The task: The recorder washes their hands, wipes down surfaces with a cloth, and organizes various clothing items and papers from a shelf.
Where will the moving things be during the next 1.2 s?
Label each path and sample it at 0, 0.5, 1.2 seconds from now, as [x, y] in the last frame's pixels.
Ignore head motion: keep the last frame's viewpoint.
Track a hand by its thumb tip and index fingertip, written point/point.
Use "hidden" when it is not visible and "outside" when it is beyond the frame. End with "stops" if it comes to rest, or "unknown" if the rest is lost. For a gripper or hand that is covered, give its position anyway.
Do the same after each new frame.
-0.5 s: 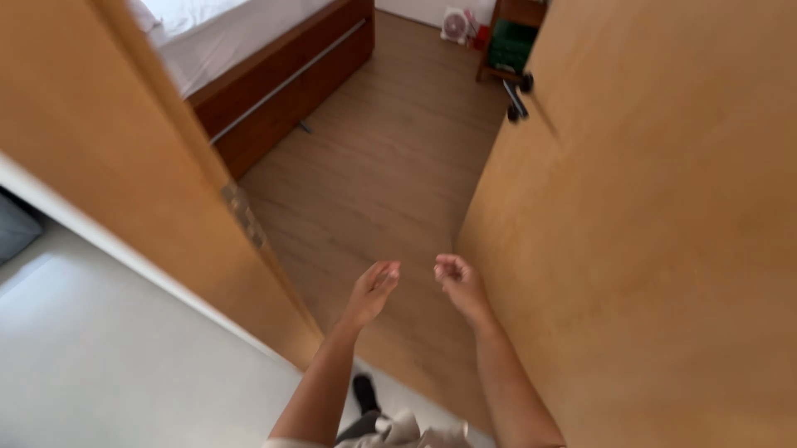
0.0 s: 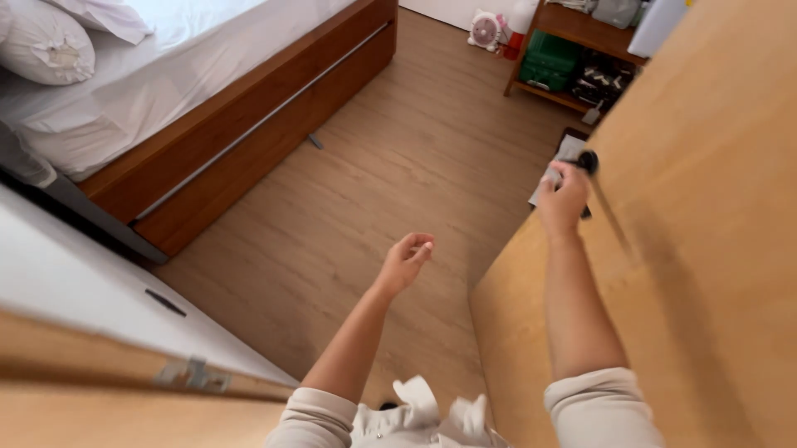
light wooden door with black handle: [673, 274] [634, 245] [525, 292]
left hand: [430, 245]/[433, 240] [435, 245]/[436, 240] [354, 299]/[358, 291]
right hand: [547, 174]/[553, 164] [534, 186]/[551, 167] [396, 227]/[411, 192]

